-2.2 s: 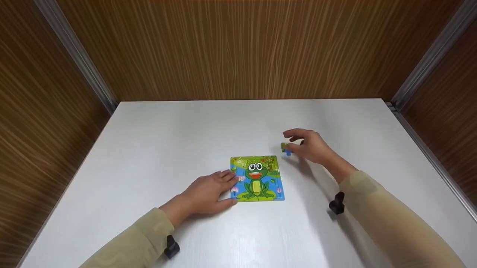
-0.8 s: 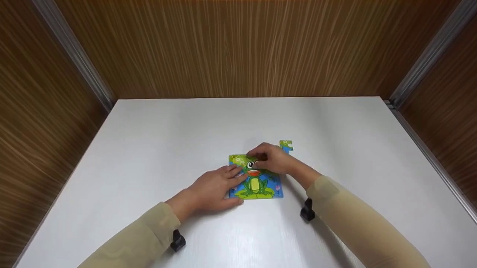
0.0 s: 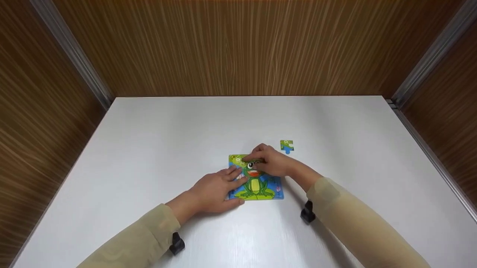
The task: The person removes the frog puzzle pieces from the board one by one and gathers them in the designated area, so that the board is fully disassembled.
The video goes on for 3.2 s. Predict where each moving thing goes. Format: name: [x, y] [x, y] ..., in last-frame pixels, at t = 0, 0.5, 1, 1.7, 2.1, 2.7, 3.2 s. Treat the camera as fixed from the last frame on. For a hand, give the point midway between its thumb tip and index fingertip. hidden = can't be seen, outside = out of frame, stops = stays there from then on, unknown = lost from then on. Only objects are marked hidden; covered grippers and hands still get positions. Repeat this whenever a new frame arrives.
right hand: [253, 161] [253, 162] [253, 162] [252, 160] [253, 162] [254, 162] [260, 156]

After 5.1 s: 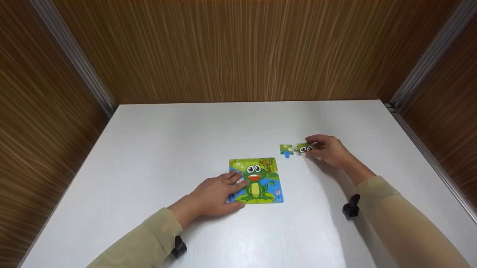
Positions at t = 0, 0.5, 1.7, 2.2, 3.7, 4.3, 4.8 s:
left hand: [250, 191] [250, 190] [250, 190] [250, 190] [262, 189] unknown
right hand: [310, 145] [310, 146] [304, 144] [279, 155] [267, 173] stops

